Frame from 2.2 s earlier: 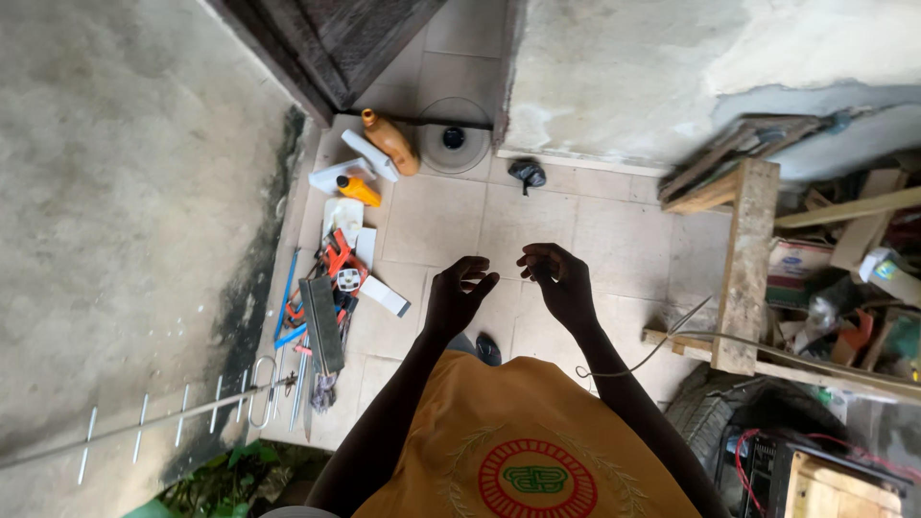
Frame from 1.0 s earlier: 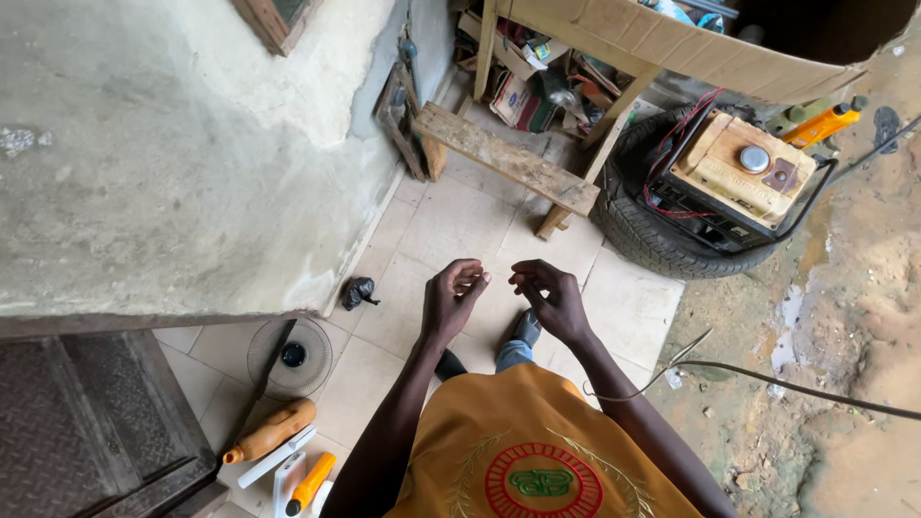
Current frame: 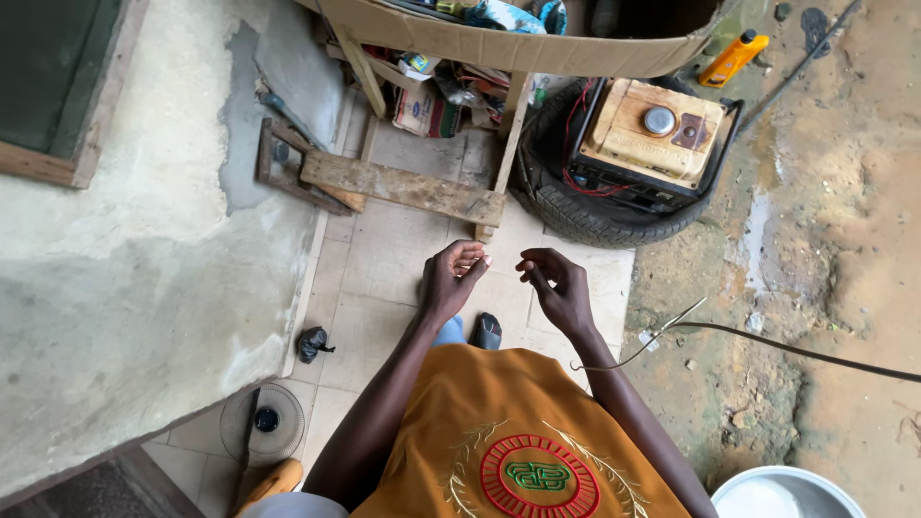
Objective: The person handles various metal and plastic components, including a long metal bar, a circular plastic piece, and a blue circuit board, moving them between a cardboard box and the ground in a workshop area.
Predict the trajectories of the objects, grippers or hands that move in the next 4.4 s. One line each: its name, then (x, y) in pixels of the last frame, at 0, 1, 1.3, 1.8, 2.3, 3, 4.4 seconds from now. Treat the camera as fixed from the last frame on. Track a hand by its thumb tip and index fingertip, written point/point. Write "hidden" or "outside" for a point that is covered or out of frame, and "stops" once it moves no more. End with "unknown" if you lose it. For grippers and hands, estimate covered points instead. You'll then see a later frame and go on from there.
left hand: (488, 259)/(480, 246) (500, 103)/(496, 98) (490, 67)/(485, 63) outside outside outside outside
right hand: (525, 264)/(523, 257) (526, 105)/(527, 102) (519, 55)/(519, 52) outside outside outside outside

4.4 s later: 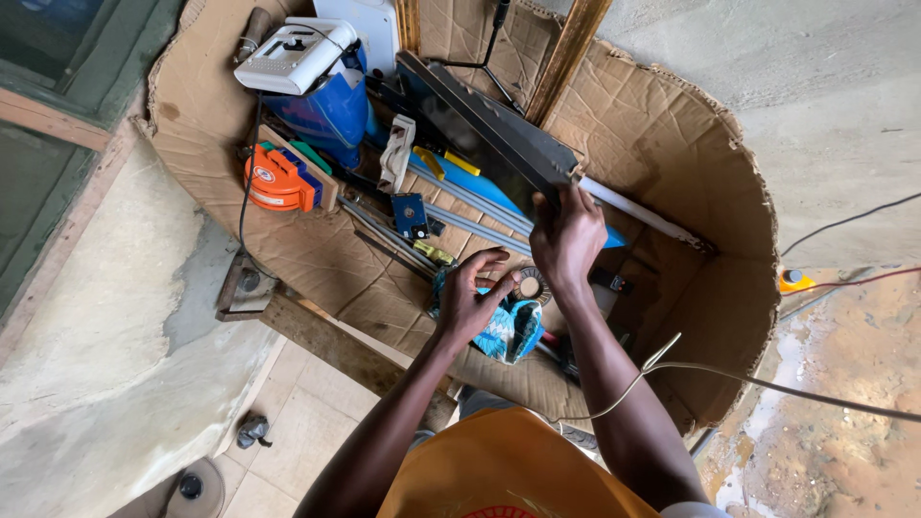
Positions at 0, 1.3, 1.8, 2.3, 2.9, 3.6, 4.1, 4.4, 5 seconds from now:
long dark metal bar with end bracket: (486, 127) (364, 318) (282, 422) (241, 490) (319, 513) outside outside outside outside
left hand: (518, 276)/(506, 253) (355, 410)/(359, 376) (261, 500)/(259, 493) outside outside outside outside outside outside
right hand: (540, 196)/(554, 191) (476, 447)/(460, 439) outside/(392, 504) outside outside outside outside outside outside

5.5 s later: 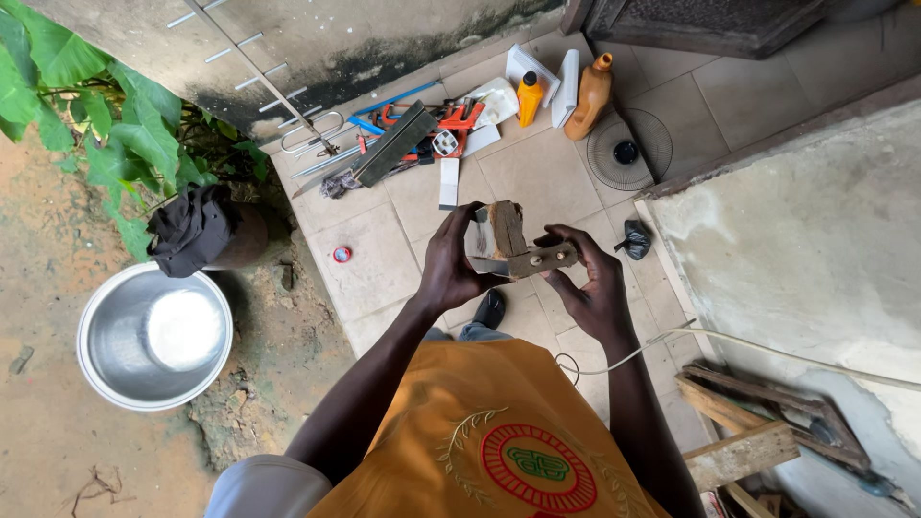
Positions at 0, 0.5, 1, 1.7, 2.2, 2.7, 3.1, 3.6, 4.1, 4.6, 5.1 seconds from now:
long dark metal bar with end bracket: (511, 245) (503, 201) (472, 112) (448, 58) (466, 59) (467, 71) (462, 87) (458, 92) stops
left hand: (514, 279)/(483, 202) (509, 219)/(471, 149) (463, 96)/(431, 31) (436, 53)/(397, 14) (478, 48)/(451, 43) (449, 65)/(429, 64) (445, 102)/(429, 103) (442, 107)/(427, 108) (440, 99)/(426, 101) (418, 80)/(403, 81) (390, 66)/(374, 62)
right hand: (541, 270)/(548, 228) (526, 203)/(531, 166) (485, 92)/(481, 55) (468, 22)/outside (480, 41)/(462, 36) (467, 70)/(460, 70) (460, 98)/(456, 97) (452, 112)/(447, 111) (463, 125)/(455, 116) (429, 88)/(425, 79) (407, 60)/(402, 49)

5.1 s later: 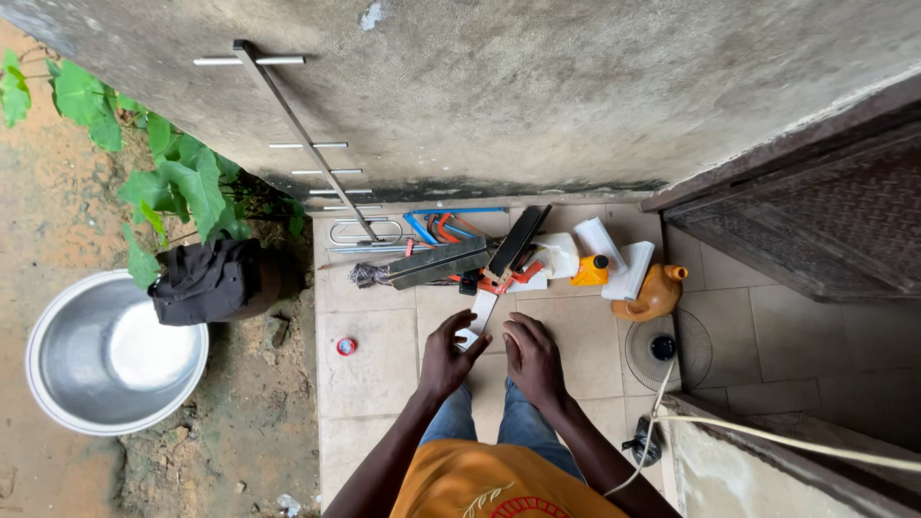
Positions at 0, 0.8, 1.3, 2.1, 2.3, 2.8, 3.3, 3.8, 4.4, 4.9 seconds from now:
left hand: (489, 337)/(471, 311) (467, 361)/(449, 339) (511, 422)/(483, 401) outside outside outside outside outside outside outside
right hand: (508, 337)/(508, 325) (520, 363)/(517, 348) (541, 415)/(535, 403) outside outside outside outside outside outside outside

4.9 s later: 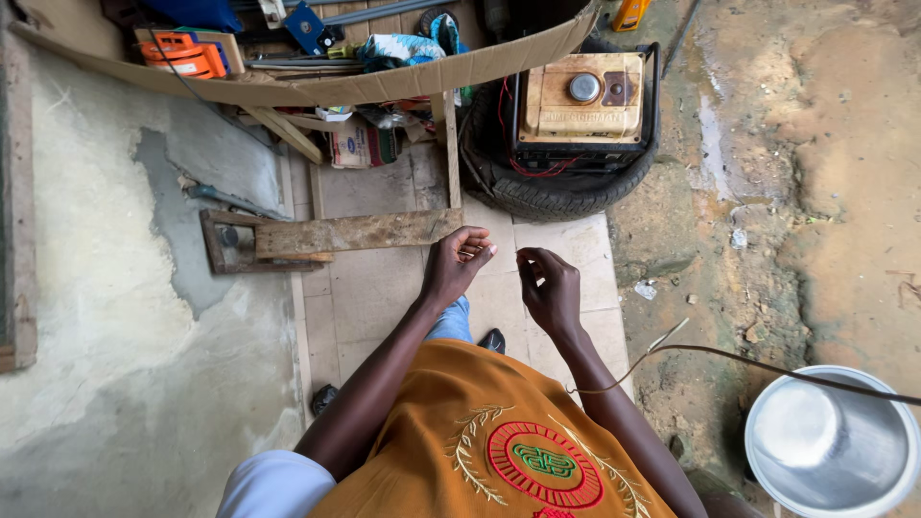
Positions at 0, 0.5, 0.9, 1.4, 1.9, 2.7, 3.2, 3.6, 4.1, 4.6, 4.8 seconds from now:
dark slotted plastic ring: (436, 22) (436, 22) (436, 22) (436, 22) (436, 22) (439, 31) (434, 7) outside (390, 2) (378, 108) (375, 131)
left hand: (494, 250)/(487, 236) (451, 155)/(448, 146) (378, 103)/(374, 95) (343, 60)/(336, 56) outside outside outside outside (386, 36)/(378, 36) (362, 128)/(361, 131) (366, 150)/(366, 154)
right hand: (522, 265)/(521, 255) (474, 167)/(471, 156) (408, 105)/(405, 95) (387, 35)/(383, 26) outside (452, 27)/(458, 26) (451, 6)/(452, 4) outside outside (400, 104)/(400, 100) (394, 123)/(394, 117)

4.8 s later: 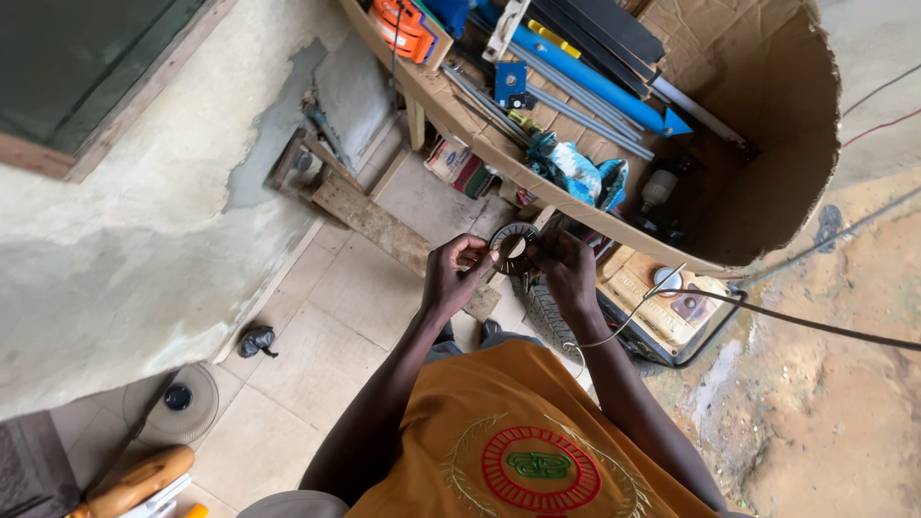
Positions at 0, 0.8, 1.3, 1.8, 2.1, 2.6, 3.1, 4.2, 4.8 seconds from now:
dark slotted plastic ring: (514, 248) (537, 327) (503, 349) (409, 466) outside outside outside outside outside
left hand: (494, 254)/(490, 252) (524, 340)/(515, 338) (493, 367)/(485, 368) (405, 488)/(397, 491) outside outside outside outside outside
right hand: (531, 249)/(534, 242) (556, 319)/(552, 308) (519, 335)/(518, 326) (417, 452)/(413, 443) outside outside outside outside outside

